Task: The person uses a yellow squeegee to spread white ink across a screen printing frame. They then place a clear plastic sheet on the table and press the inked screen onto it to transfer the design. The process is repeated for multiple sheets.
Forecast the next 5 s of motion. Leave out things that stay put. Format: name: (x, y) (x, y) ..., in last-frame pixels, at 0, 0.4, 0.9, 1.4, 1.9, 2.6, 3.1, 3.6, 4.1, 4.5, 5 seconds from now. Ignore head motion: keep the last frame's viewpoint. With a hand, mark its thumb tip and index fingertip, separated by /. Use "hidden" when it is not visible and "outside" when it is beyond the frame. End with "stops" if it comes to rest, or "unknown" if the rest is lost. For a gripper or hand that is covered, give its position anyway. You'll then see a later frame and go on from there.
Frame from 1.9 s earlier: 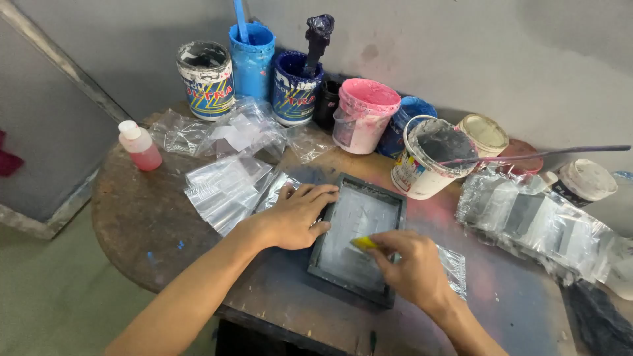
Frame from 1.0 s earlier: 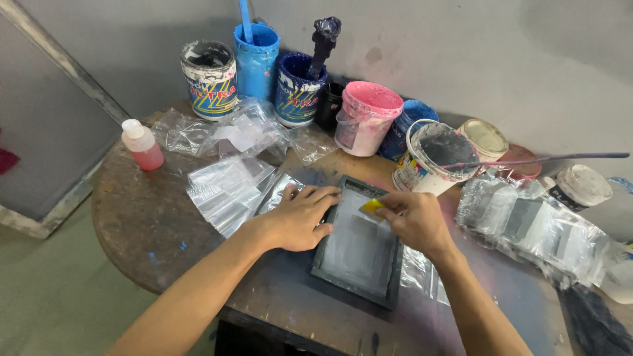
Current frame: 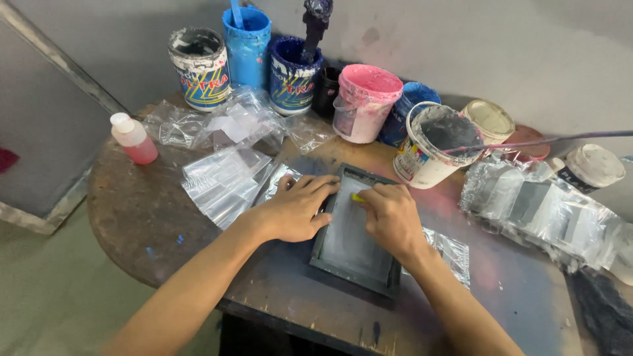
yellow squeegee: (357, 198) (353, 242) (363, 222) (358, 214) (334, 252) (346, 205) (357, 188) (337, 261) (343, 232) (346, 256) (387, 236)
right hand: (362, 201)/(359, 198) (369, 242)/(363, 239) (388, 230)/(372, 225) (374, 212)/(372, 207) (365, 254)/(354, 250) (369, 208)/(362, 211) (373, 190)/(367, 187) (368, 260)/(354, 260) (363, 231)/(356, 228) (369, 254)/(369, 248) (394, 223)/(407, 214)

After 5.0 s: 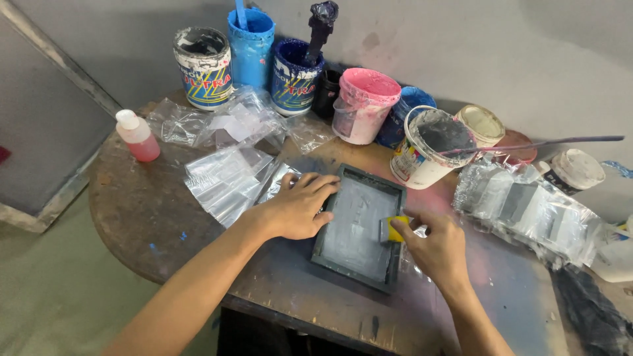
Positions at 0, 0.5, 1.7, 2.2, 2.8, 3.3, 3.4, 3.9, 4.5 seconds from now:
yellow squeegee: (394, 228) (380, 219) stops
small black screen printing frame: (358, 227) (363, 228) (363, 227) (363, 228) (322, 201) (326, 214) stops
left hand: (334, 212)/(335, 192) (338, 200)/(336, 179) (340, 186)/(328, 191) (339, 185)/(326, 193) (297, 159)/(280, 165) (305, 173)/(289, 180) stops
right hand: (392, 220)/(404, 212) (419, 252)/(414, 242) (422, 252)/(414, 249) (419, 253)/(414, 248) (420, 253)/(416, 248) (419, 252)/(415, 248) (420, 252)/(416, 248) (421, 251)/(415, 248) (423, 258)/(421, 246)

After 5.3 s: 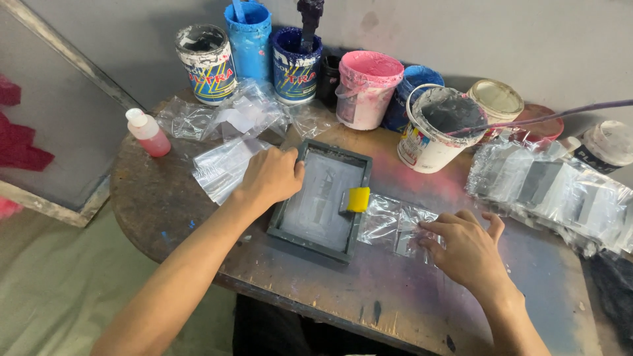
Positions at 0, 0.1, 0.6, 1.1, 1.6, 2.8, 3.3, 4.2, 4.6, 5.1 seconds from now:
yellow squeegee: (355, 200) (355, 200) (355, 200) (324, 189) (300, 167) (280, 183) (269, 210) (270, 194) (286, 172) (291, 170)
left hand: (299, 163)/(288, 170) (299, 163)/(286, 167) (302, 160)/(296, 160) stops
right hand: (425, 243)/(422, 229) (422, 237)/(419, 232) (425, 224)/(414, 207) (351, 186)/(363, 190) (329, 178)/(328, 175) (323, 196)/(323, 195) (317, 224)/(315, 222) (322, 198)/(317, 200) (328, 181)/(325, 187) (337, 179)/(331, 180)

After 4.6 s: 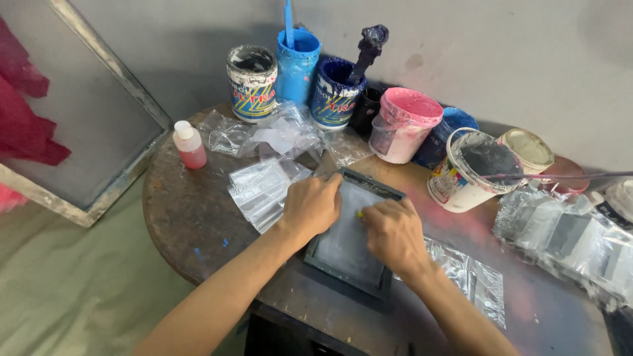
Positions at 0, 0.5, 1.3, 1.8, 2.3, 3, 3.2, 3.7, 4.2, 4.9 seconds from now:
yellow squeegee: (359, 214) (369, 211) (367, 218) (354, 257) (360, 204) (366, 207) (357, 196) (348, 250) (355, 214) (388, 230)
right hand: (369, 215)/(365, 220) (380, 215)/(373, 214) (370, 221)/(372, 220) (364, 257)/(358, 261) (364, 207)/(364, 207) (368, 208)/(370, 206) (360, 199)/(360, 197) (356, 255)/(354, 252) (361, 216)/(359, 220) (392, 225)/(396, 216)

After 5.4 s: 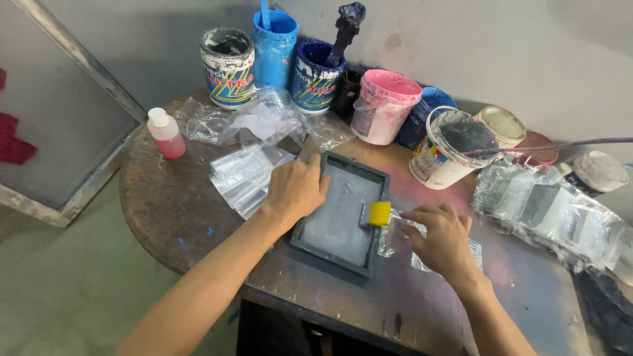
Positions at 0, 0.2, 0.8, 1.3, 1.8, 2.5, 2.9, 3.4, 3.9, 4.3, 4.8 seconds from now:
small black screen printing frame: (341, 214) (343, 212) (345, 210) (347, 209) (348, 206) (385, 218) (510, 290) (557, 319) stops
clear plastic strip: (398, 239) (398, 239) (398, 239) (398, 239) (398, 239) (398, 239) (398, 239) (398, 239) (398, 239) (398, 239) (415, 242)
left hand: (324, 175)/(312, 174) (323, 175)/(311, 180) (322, 169)/(310, 180) (325, 169)/(313, 178) (326, 168)/(314, 179) (356, 176)/(343, 178) (483, 244)/(464, 253) (520, 280)/(523, 288) (478, 220)/(466, 225) (347, 184)/(347, 188) (344, 189)/(348, 190)
right hand: (407, 229)/(402, 217) (407, 235)/(397, 218) (403, 235)/(396, 220) (405, 237)/(397, 221) (406, 237)/(399, 220) (445, 244)/(432, 230) (567, 319)/(556, 306) (618, 350)/(608, 334) (632, 333)/(629, 314) (493, 254)/(488, 243) (489, 255)/(489, 250)

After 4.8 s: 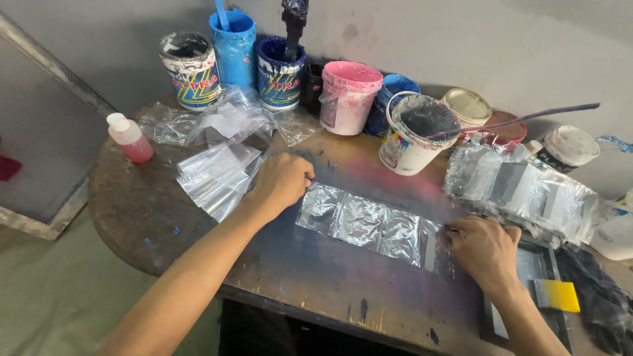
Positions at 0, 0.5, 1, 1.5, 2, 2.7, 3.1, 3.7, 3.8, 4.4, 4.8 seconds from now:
clear plastic strip: (374, 225) (376, 226) (393, 216) (481, 210) (554, 199) (532, 189) (525, 188) (517, 189) stops
clear plastic strip: (271, 180) (271, 180) (271, 180) (271, 180) (271, 180) (271, 180) (271, 180) (271, 180) (271, 180) (287, 178) (301, 183)
left hand: (306, 180)/(311, 180) (300, 177)/(308, 187) (320, 174)/(320, 177) (399, 162)/(397, 167) (484, 154)/(480, 153) (481, 140)/(480, 142) (466, 145)/(463, 147) (432, 208)/(434, 210) (417, 213)/(418, 216) (262, 200)/(260, 185) (303, 216)/(294, 198)
right hand: (451, 235)/(452, 229) (457, 232)/(448, 234) (475, 224)/(474, 224) (586, 232)/(593, 214) outside (609, 206)/(596, 195) (603, 208)/(593, 197) (501, 220)/(489, 215) (452, 215)/(439, 212) (295, 176)/(303, 166) (326, 184)/(327, 166)

